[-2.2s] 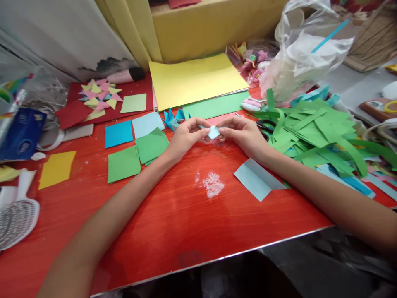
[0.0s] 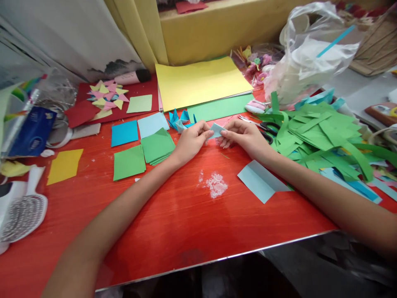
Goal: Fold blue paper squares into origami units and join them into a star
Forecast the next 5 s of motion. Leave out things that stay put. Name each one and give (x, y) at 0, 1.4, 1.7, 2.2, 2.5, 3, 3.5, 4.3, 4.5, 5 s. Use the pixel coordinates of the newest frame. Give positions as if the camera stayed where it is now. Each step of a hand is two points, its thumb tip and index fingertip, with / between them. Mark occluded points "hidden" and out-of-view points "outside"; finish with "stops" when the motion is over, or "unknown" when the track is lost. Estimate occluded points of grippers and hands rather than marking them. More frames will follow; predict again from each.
left hand: (214, 133)/(208, 137) (212, 130)/(211, 124) (212, 131)/(210, 125) (215, 133)/(214, 128) (215, 135)/(214, 130) (213, 134)/(214, 131) (221, 138)/(216, 135) (213, 135)/(215, 133) (212, 134)/(214, 133) (218, 137)/(214, 135)
right hand: (219, 133)/(226, 136) (221, 129)/(223, 135) (223, 128)/(228, 123) (222, 131)/(224, 127) (220, 136)/(221, 131) (224, 132)/(221, 129) (220, 136)/(222, 135) stops

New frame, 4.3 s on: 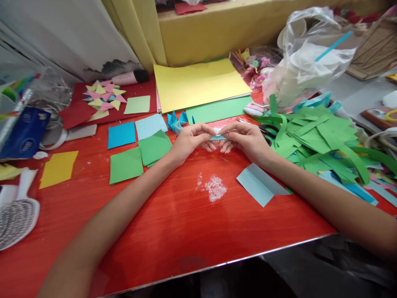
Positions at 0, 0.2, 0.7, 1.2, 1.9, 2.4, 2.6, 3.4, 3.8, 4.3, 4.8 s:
left hand: (212, 137)/(214, 135) (211, 136)/(214, 135) (217, 139)/(213, 137) (217, 142)/(213, 140) (214, 136)/(212, 123) (216, 137)/(212, 137) (217, 136)/(211, 139) (223, 147)/(230, 128) (218, 137)/(218, 137) (221, 134)/(213, 140) (219, 133)/(210, 141)
right hand: (223, 135)/(220, 134) (223, 136)/(219, 135) (220, 136)/(220, 137) (220, 137)/(223, 132) (221, 131)/(222, 132) (216, 139)/(219, 144) (216, 142)/(220, 146) (220, 137)/(221, 142) (221, 133)/(220, 137) (215, 141)/(218, 146) (219, 136)/(221, 145)

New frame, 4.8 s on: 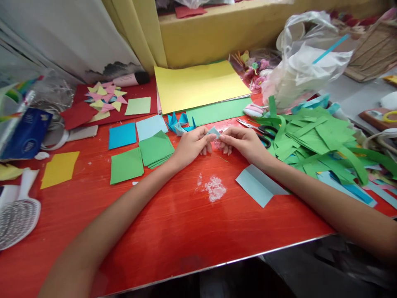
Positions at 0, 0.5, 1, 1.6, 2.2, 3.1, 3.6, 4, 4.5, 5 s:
small light blue origami unit: (213, 133) (214, 136) (214, 140) (212, 145) (210, 146) (216, 130) (210, 126) (209, 123) stops
creased light blue paper sheet: (259, 185) (259, 185) (259, 185) (259, 185) (259, 185) (259, 185) (259, 185) (259, 185) (247, 148) (223, 142)
left hand: (219, 135)/(210, 142) (213, 130)/(211, 143) (216, 134)/(213, 140) (216, 136)/(210, 143) (215, 137)/(210, 141) (210, 129)/(206, 138) (206, 124)/(197, 139) (244, 182)/(260, 176) (230, 155)/(237, 153) (212, 139)/(208, 132)
right hand: (218, 137)/(221, 146) (217, 141)/(220, 148) (216, 144)/(220, 151) (214, 147)/(219, 154) (213, 148)/(220, 154) (221, 133)/(224, 141) (224, 128)/(225, 125) (228, 124)/(227, 124) (236, 114)/(226, 126) (222, 141)/(220, 142)

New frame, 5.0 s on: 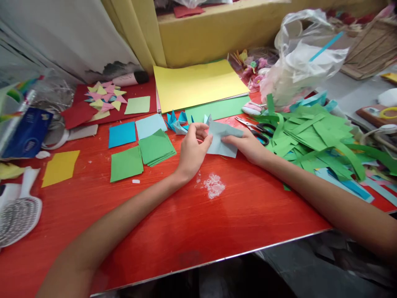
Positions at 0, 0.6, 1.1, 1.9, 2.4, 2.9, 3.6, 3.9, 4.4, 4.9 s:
creased light blue paper sheet: (221, 139) (221, 143) (217, 142) (222, 147) (223, 146) (224, 147) (226, 148) stops
left hand: (211, 136)/(207, 129) (210, 134)/(207, 129) (206, 131)/(204, 128) (212, 144)/(217, 143) (214, 146)/(217, 145) (214, 148)/(218, 147) (217, 150)/(219, 148) (219, 140)/(222, 142) (220, 140)/(218, 134) (222, 142)/(216, 136)
right hand: (221, 138)/(219, 139) (221, 130)/(214, 131) (222, 129)/(214, 131) (222, 130)/(221, 136) (221, 131)/(219, 136) (221, 131)/(218, 137) (220, 132)/(219, 138) (221, 130)/(220, 135) stops

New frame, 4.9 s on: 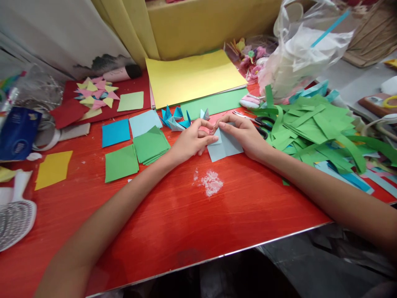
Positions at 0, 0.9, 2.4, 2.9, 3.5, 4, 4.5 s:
creased light blue paper sheet: (224, 145) (219, 136) (218, 133) (217, 138) (217, 137) (217, 141) (217, 142)
left hand: (218, 138)/(212, 132) (218, 128)/(209, 128) (215, 134)/(212, 129) (211, 129)/(205, 138) (207, 128)/(206, 136) (206, 128)/(206, 135) (211, 122)/(206, 136)
right hand: (218, 123)/(216, 130) (218, 126)/(216, 131) (215, 132)/(215, 121) (213, 138)/(214, 122) (217, 130)/(210, 121) (221, 129)/(210, 126) (222, 130)/(211, 130)

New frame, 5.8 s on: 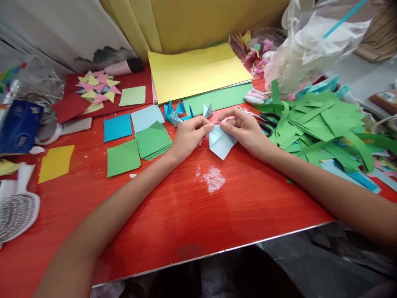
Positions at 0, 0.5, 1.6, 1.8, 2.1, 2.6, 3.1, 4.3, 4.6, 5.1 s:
creased light blue paper sheet: (221, 142) (221, 114) (218, 125) (218, 128) (218, 130) (220, 131) (221, 132) (218, 139) stops
left hand: (215, 125)/(212, 132) (207, 120)/(203, 115) (212, 125)/(215, 120) (212, 124)/(213, 116) (209, 121)/(211, 123) (208, 121)/(211, 118) (213, 121)/(212, 125) (213, 126)/(212, 122) (211, 126)/(214, 120) (209, 125)/(213, 119)
right hand: (217, 123)/(219, 122) (216, 125)/(218, 115) (216, 133)/(213, 122) (219, 124)/(213, 123) (223, 123)/(212, 120) (228, 122)/(215, 116) (222, 123)/(216, 125) (219, 127)/(217, 124) (223, 125)/(216, 121) (225, 125)/(213, 123)

